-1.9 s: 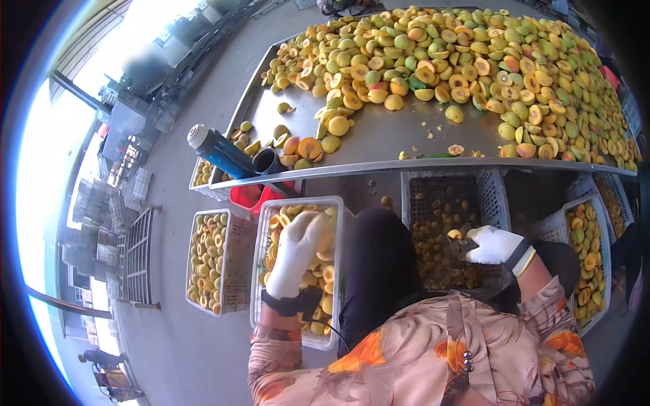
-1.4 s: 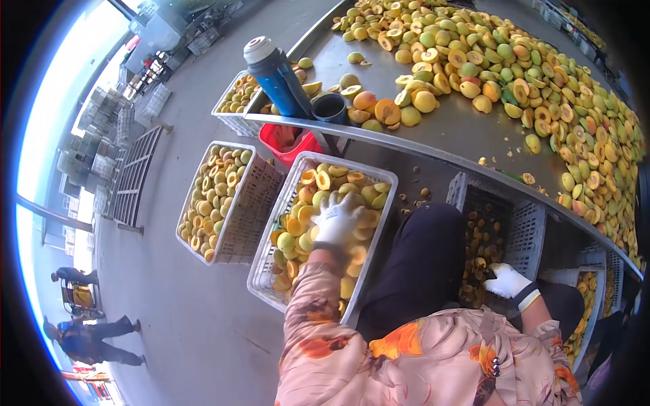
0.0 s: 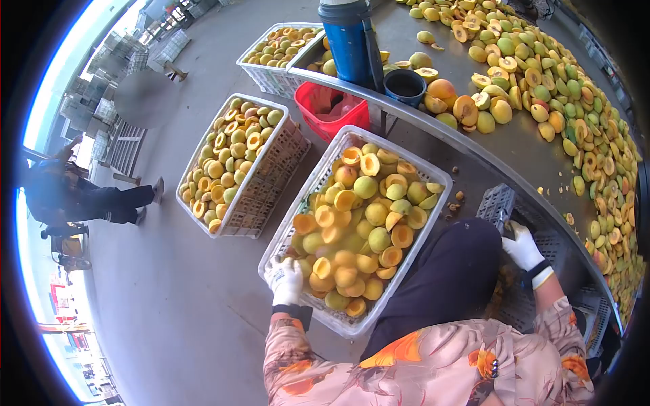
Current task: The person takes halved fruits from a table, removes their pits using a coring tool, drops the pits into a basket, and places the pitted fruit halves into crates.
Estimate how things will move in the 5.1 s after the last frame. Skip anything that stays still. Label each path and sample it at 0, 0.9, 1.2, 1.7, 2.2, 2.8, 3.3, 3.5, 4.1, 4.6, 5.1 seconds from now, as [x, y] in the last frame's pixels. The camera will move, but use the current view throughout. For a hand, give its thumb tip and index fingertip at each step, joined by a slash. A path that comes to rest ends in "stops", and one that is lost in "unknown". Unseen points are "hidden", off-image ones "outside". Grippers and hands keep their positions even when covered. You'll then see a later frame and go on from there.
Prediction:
metal coring tool: [507, 227] [425, 189] [424, 191] [462, 200] [533, 247] [573, 293] [575, 318] [576, 328] [575, 341] [584, 346] [585, 336]
white plastic crate of fruit halves: [356, 231] [351, 218] [358, 215] stops
large orange fruit half: [465, 110] [465, 110] [465, 110] [465, 110] [465, 110] [545, 156] [581, 283] [585, 304] [589, 318] [594, 324] [596, 298]
left hand: [298, 265]/[294, 260] [288, 211]/[279, 220] [288, 212]/[278, 223] [314, 183]/[307, 181] [474, 121]/[459, 102] [556, 157]/[553, 149] [596, 282]/[594, 267] [601, 300]/[597, 285] [601, 314]/[604, 305] [611, 322]/[606, 310] [616, 285]/[607, 282]
right hand: [499, 241]/[501, 234] [422, 205]/[425, 202] [422, 205]/[425, 200] [464, 212]/[463, 204] [529, 260]/[534, 250] [563, 310]/[570, 299] [562, 336]/[574, 326] [566, 337]/[578, 330] [564, 354]/[573, 338] [568, 370]/[564, 369] [568, 369]/[565, 365]

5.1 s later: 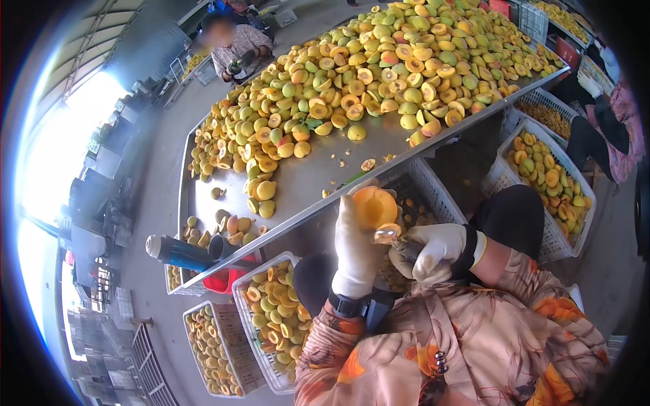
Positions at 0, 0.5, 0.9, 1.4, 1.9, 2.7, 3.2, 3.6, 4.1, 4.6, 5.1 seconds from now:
metal coring tool: [396, 241] [409, 240] [407, 239] [379, 227] [352, 257] [385, 257] [385, 249] [385, 244] [392, 239] [397, 249] [391, 255]
large orange fruit half: [373, 208] [277, 271] hidden hidden hidden hidden hidden hidden hidden hidden hidden
yellow-green fruit half: [266, 208] [266, 208] [266, 208] [278, 213] [335, 247] [368, 237] [366, 229] [369, 226] [334, 236] hidden hidden
left hand: [339, 195]/[369, 183] [266, 258]/[271, 253] [270, 211]/[258, 210] [266, 209]/[270, 200] [309, 249]/[323, 227] [344, 229]/[358, 220] [341, 221]/[357, 210] [346, 212]/[363, 206] [306, 221]/[331, 215] [297, 343]/[287, 340] [294, 313]/[275, 302]
right hand: [420, 277]/[420, 275] [423, 254]/[422, 241] [413, 249]/[415, 240] [385, 242]/[387, 230] [357, 272]/[359, 257] [389, 285]/[372, 264] [386, 273]/[376, 257] [382, 269]/[374, 257] [412, 267]/[415, 265] [403, 266]/[406, 260] [398, 271]/[399, 264]

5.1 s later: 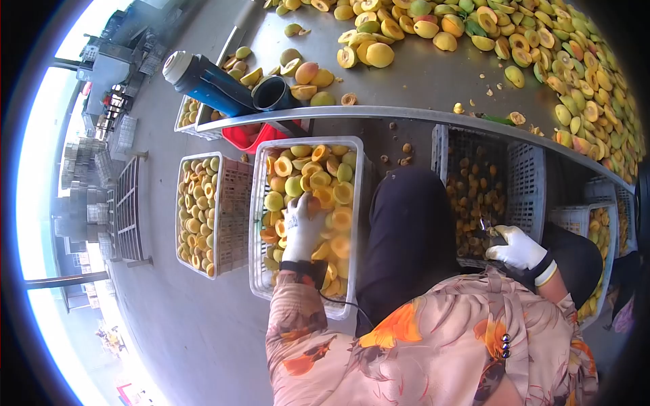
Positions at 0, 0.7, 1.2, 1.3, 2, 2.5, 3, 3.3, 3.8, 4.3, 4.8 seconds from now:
metal coring tool: [491, 232] [480, 232] [488, 233] [489, 232] [488, 232] [486, 228] [508, 197] [507, 207] [515, 246] [535, 256] [551, 266]
large yellow fruit half: [380, 55] [380, 55] [380, 55] [380, 55] [380, 55] [382, 55] [415, 95] [479, 176] [509, 200] [524, 208] [526, 208]
left hand: [330, 220]/[313, 195] [337, 234]/[320, 212] [332, 237]/[315, 218] [326, 236]/[311, 220] [346, 225]/[344, 225] [381, 62]/[389, 35] [414, 75]/[429, 65] [485, 172]/[499, 144] [539, 195]/[535, 187] [562, 198]/[557, 195] [553, 181]/[561, 189]
right hand: [490, 256]/[489, 245] [481, 250]/[479, 235] [487, 248]/[486, 231] [487, 247]/[485, 231] [486, 246]/[487, 234] [486, 243]/[488, 233] [507, 219]/[512, 202] [505, 231]/[517, 211] [501, 264]/[509, 250] [517, 291]/[518, 285] [548, 316]/[541, 312]

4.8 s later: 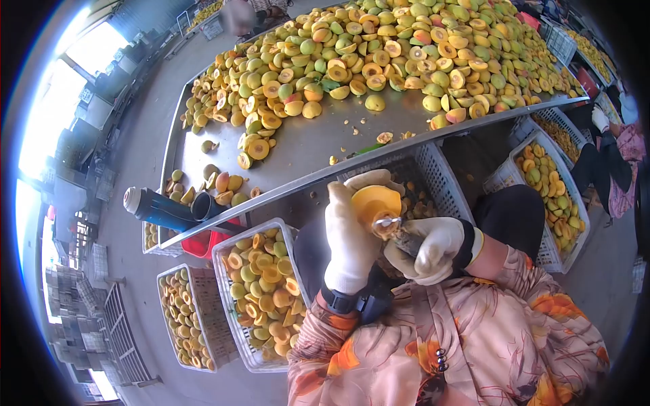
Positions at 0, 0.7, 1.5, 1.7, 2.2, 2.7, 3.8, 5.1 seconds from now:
metal coring tool: [398, 233] [409, 247] [400, 238] [404, 236] [399, 221] [369, 212] [405, 225] [405, 215]
yellow fruit half: [258, 149] [258, 149] [258, 149] [258, 149] [267, 152] [349, 190] [400, 198] [389, 189]
left hand: [329, 184]/[380, 176] [246, 246]/[249, 244] [252, 184]/[249, 183] [258, 151]/[244, 143] [273, 152]/[265, 149] [323, 178]/[341, 165] [385, 169]/[404, 176] [360, 156]/[402, 165]
right hand: [423, 270]/[424, 272] [410, 258]/[413, 248] [404, 248]/[407, 241] [406, 248]/[408, 241] [397, 232]/[403, 223] [364, 227]/[367, 206] [403, 255]/[400, 245] [421, 245]/[420, 250]

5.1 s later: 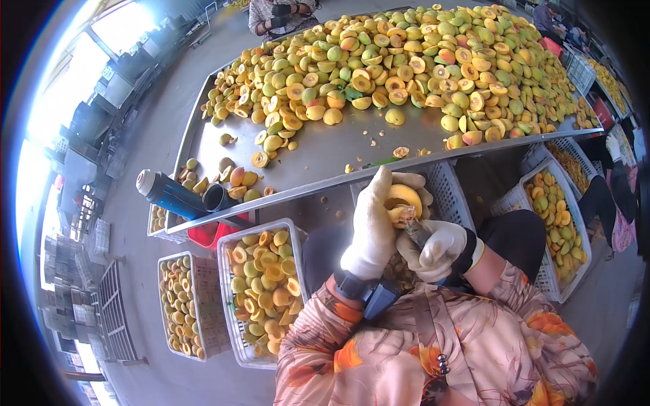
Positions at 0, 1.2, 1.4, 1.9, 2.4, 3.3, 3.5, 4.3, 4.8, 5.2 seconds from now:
metal coring tool: [414, 229] [405, 255] [411, 250] [411, 249] [410, 248] [408, 241] [406, 236] [398, 200] [408, 241] [402, 252]
yellow-green fruit half: [260, 159] [260, 159] [260, 159] [260, 159] [260, 159] [260, 159] [266, 162] [316, 184] [392, 220] [395, 224]
left hand: [379, 169]/[417, 182] [257, 247]/[242, 247] [276, 234]/[261, 230] [277, 236]/[267, 228] [273, 233]/[272, 229] [261, 157]/[247, 153] [272, 157]/[260, 151] [379, 203]/[382, 192] [369, 205]/[388, 196] [370, 210]/[389, 204]
right hand: [427, 259]/[425, 265] [411, 261]/[409, 245] [414, 259]/[410, 243] [411, 257]/[411, 244] [408, 255]/[410, 244] [409, 249]/[415, 241] [407, 244]/[413, 236] [395, 217]/[397, 197] [400, 259]/[409, 241] [395, 266]/[396, 251]

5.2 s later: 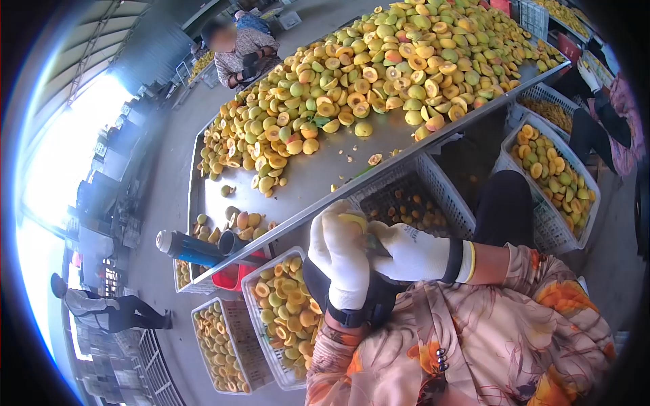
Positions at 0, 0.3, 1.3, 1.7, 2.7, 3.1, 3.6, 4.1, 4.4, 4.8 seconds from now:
metal coring tool: [373, 244] [379, 238] [400, 249] [401, 248] [393, 242] [394, 240] [343, 216] [349, 241] [356, 246] [373, 241]
yellow fruit half: [266, 184] [266, 184] [266, 184] [266, 184] [266, 184] [274, 189] [294, 204] [328, 222] [334, 224] [358, 216]
left hand: [323, 214]/[345, 206] [334, 203]/[354, 199] [263, 290]/[268, 282] [296, 271]/[290, 268] [259, 195]/[255, 193] [278, 178]/[261, 175] [296, 203]/[290, 185] [300, 220]/[310, 207] [306, 217]/[320, 204] [328, 203]/[357, 189]
right hand: [369, 257]/[368, 243] [374, 258]/[361, 242] [408, 261]/[411, 250] [403, 259]/[401, 247] [393, 250]/[397, 244] [394, 246]/[398, 237] [349, 233]/[349, 217] [348, 255]/[345, 236] [354, 265]/[345, 245] [385, 272]/[383, 272]

